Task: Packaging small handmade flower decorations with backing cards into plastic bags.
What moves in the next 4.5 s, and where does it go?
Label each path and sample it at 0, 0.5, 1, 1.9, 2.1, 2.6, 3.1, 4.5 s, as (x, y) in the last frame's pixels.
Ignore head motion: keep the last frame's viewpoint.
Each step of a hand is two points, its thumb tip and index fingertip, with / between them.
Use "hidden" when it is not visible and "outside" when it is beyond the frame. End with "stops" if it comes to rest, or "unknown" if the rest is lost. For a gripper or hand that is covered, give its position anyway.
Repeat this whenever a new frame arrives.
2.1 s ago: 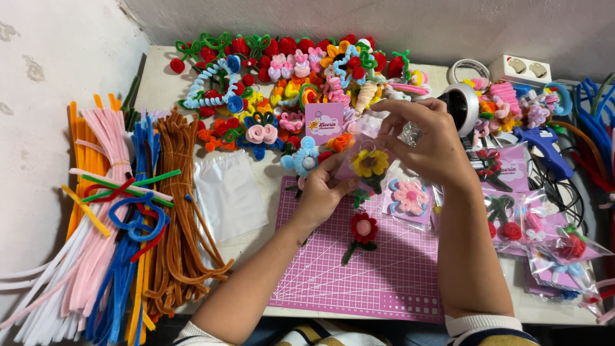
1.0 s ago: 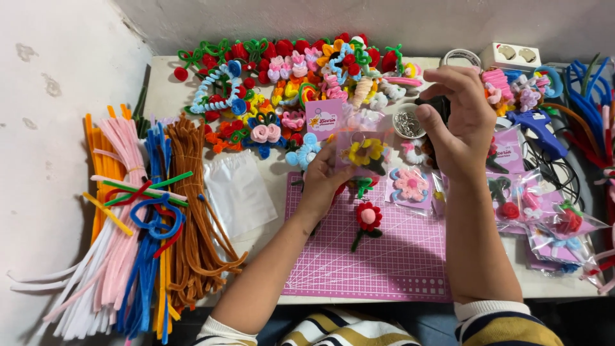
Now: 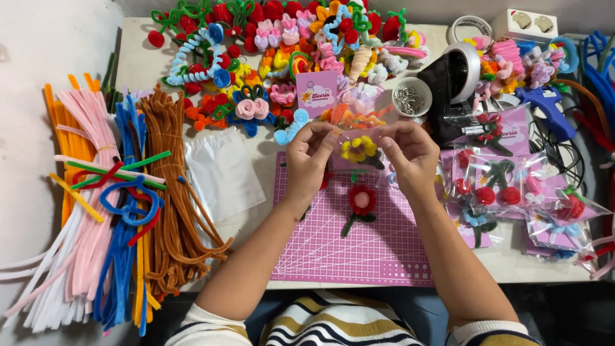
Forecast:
clear bag with yellow flower on pink backing card: (359, 147) (356, 148) (358, 151) (360, 151) (360, 151) (361, 153) (365, 153) (370, 170)
left hand: (337, 131)/(337, 129) (337, 132)/(341, 130) (340, 132)/(340, 130) (340, 134)/(337, 133) (342, 134)/(338, 136) (341, 134)/(337, 137) (342, 137)/(336, 137) (344, 143)/(351, 141)
right hand: (380, 137)/(384, 127) (377, 137)/(373, 134) (383, 137)/(379, 134) (383, 135)/(381, 132) (378, 137)/(378, 129) (381, 136)/(380, 134) (399, 131)/(385, 133) (403, 135)/(410, 109)

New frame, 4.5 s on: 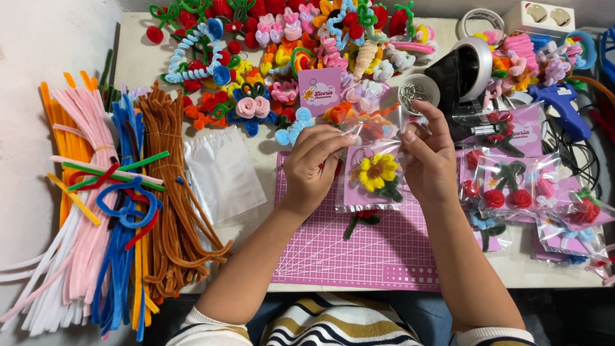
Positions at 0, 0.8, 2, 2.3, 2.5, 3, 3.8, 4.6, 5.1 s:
clear bag with yellow flower on pink backing card: (373, 171) (361, 167) (372, 160) (370, 161) (369, 161) (366, 161) (367, 158) (374, 137) (350, 122)
left hand: (346, 143)/(353, 141) (336, 134)/(344, 140) (342, 135)/(354, 130) (346, 134)/(349, 130) (345, 133)/(347, 131) (343, 132)/(346, 133) (349, 137)/(347, 134) (393, 200)/(369, 135) (340, 141)/(339, 115)
right hand: (408, 135)/(416, 107) (379, 159)/(381, 137) (395, 139)/(396, 136) (393, 140)/(391, 138) (402, 135)/(395, 136) (387, 140)/(382, 144) (392, 136)/(386, 144) (393, 153)/(382, 134) (339, 180)/(341, 147)

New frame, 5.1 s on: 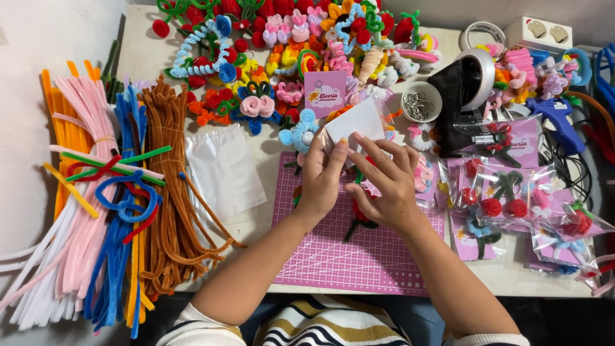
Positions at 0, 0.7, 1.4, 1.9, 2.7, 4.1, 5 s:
clear bag with yellow flower on pink backing card: (357, 127) (374, 145) (378, 148) (381, 147) (379, 147) (381, 143) (368, 162)
left hand: (346, 145)/(345, 119) (358, 150)/(367, 135) (363, 154)/(372, 137) (346, 146)/(361, 122) (354, 143)/(358, 120) (366, 150)/(363, 132) (360, 175)/(363, 158)
right hand: (343, 184)/(347, 151) (399, 140)/(399, 135) (386, 148)/(387, 146) (395, 145)/(393, 149) (389, 147)/(390, 149) (388, 142)/(390, 142) (378, 161)/(384, 133)

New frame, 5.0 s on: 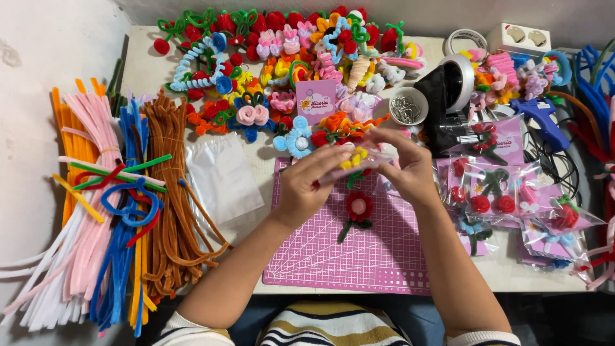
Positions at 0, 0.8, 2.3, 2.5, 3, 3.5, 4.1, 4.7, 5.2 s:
right hand: (365, 160)/(371, 134) (480, 143)/(478, 136) (474, 126)/(487, 110) (479, 130)/(491, 116) (479, 138)/(484, 133) (476, 141)/(474, 136) (472, 146)/(471, 142) stops

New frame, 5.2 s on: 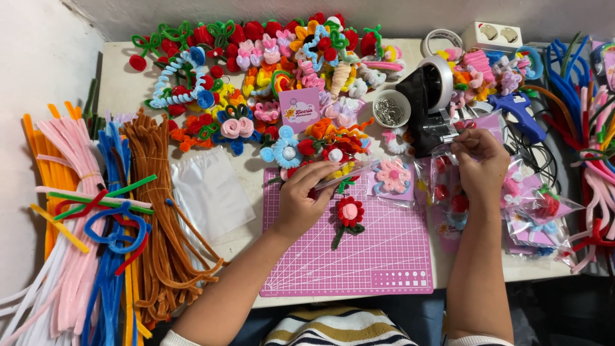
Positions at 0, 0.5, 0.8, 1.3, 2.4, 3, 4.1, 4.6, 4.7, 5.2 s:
clear bag with yellow flower on pink backing card: (346, 173) (345, 174) (343, 175) (345, 176) (325, 156) (338, 162) (338, 163) (339, 165) (339, 164) (329, 157)
left hand: (333, 183)/(337, 165) (333, 184)/(337, 165) (334, 185)/(337, 166) (334, 186)/(339, 166) (325, 167)/(317, 156) (331, 174)/(327, 162) (334, 174)/(331, 162) (335, 176)/(333, 165) (334, 176)/(333, 165) (329, 168)/(325, 164)
right hand: (455, 144)/(456, 141) (455, 144)/(455, 134) (460, 146)/(471, 126) (455, 151)/(467, 130) (359, 172)/(366, 156) (345, 173)/(356, 160) (344, 173)/(358, 154) (342, 172)/(362, 161) stops

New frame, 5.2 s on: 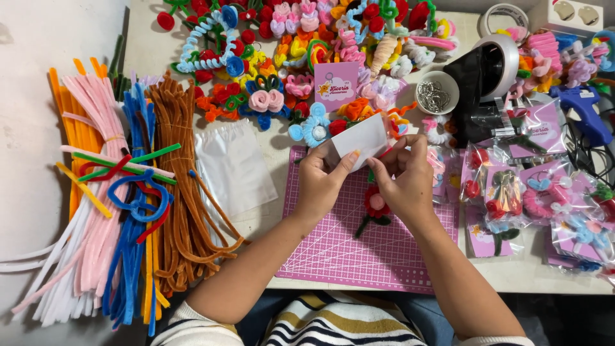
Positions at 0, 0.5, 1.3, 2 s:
clear bag with yellow flower on pink backing card: (361, 141) (359, 130) (372, 134) (367, 132)
left hand: (363, 154)/(357, 148) (362, 154)/(361, 139) (341, 144)/(325, 113) (341, 146)/(343, 140)
right hand: (371, 158)/(396, 147) (361, 164)/(366, 137) (384, 154)/(391, 125) (393, 148)/(384, 134)

